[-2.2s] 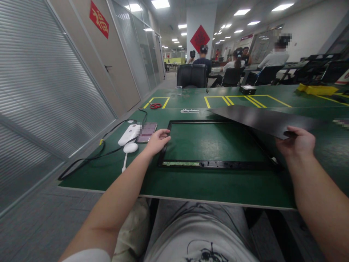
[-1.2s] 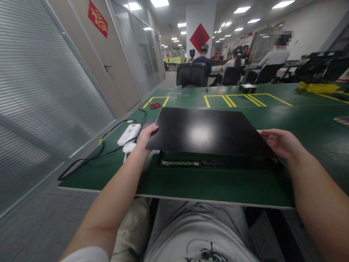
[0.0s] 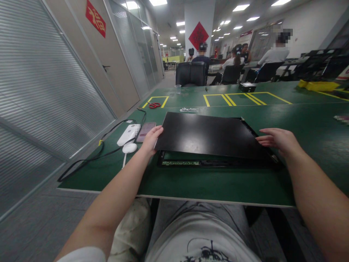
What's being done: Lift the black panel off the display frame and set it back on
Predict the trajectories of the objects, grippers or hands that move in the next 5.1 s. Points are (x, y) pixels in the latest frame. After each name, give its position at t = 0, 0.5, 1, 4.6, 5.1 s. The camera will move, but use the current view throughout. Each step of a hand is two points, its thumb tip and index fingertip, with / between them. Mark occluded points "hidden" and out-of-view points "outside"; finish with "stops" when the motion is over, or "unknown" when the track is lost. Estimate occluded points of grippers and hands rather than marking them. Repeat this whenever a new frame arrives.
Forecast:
left hand: (165, 129)/(162, 128) (166, 134)/(168, 127) (168, 135)/(169, 129) (181, 153)/(182, 146) (182, 159)/(184, 151)

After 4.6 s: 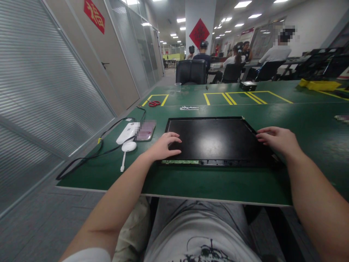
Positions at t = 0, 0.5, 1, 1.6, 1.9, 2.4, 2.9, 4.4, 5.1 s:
left hand: (181, 152)/(181, 145) (182, 158)/(184, 150) (182, 159)/(184, 149) (182, 159)/(184, 149) (182, 158)/(184, 149) (179, 152)/(180, 144) (174, 158)/(180, 147) (174, 149)/(179, 143) (166, 140)/(165, 139)

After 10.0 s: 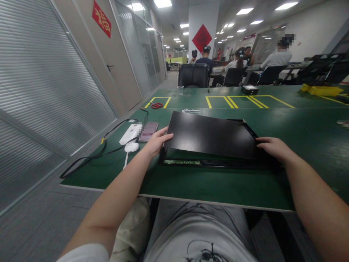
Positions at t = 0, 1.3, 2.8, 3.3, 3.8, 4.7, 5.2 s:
flat black panel: (211, 135) (219, 126) hidden hidden (287, 124) stops
left hand: (175, 136)/(175, 127) (169, 131)/(170, 119) (176, 143)/(177, 139) (176, 144)/(178, 141) stops
right hand: (257, 145)/(254, 141) (275, 128)/(269, 125) unknown

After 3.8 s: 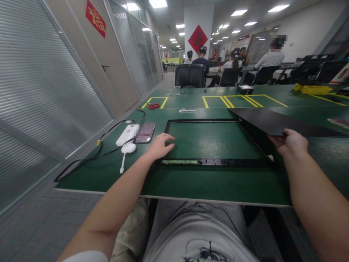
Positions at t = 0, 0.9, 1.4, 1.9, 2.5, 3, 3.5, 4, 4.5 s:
flat black panel: (281, 122) (282, 122) (282, 122) (278, 116) (224, 126) (205, 131) (206, 134) stops
left hand: (173, 145)/(175, 142) (173, 145)/(175, 142) (173, 146)/(176, 143) (173, 141)/(174, 137) (166, 132)/(168, 130) (159, 127)/(161, 124) (165, 131)/(164, 129) stops

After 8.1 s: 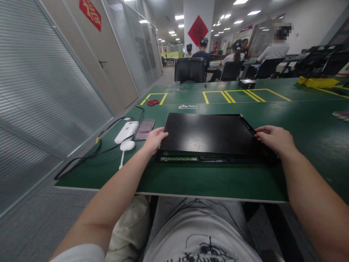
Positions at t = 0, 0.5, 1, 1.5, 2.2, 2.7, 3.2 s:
left hand: (170, 134)/(168, 128) (170, 133)/(169, 128) (170, 136)/(167, 131) (170, 140)/(169, 138) (170, 141)/(169, 137) (173, 145)/(173, 135) (174, 156)/(179, 146)

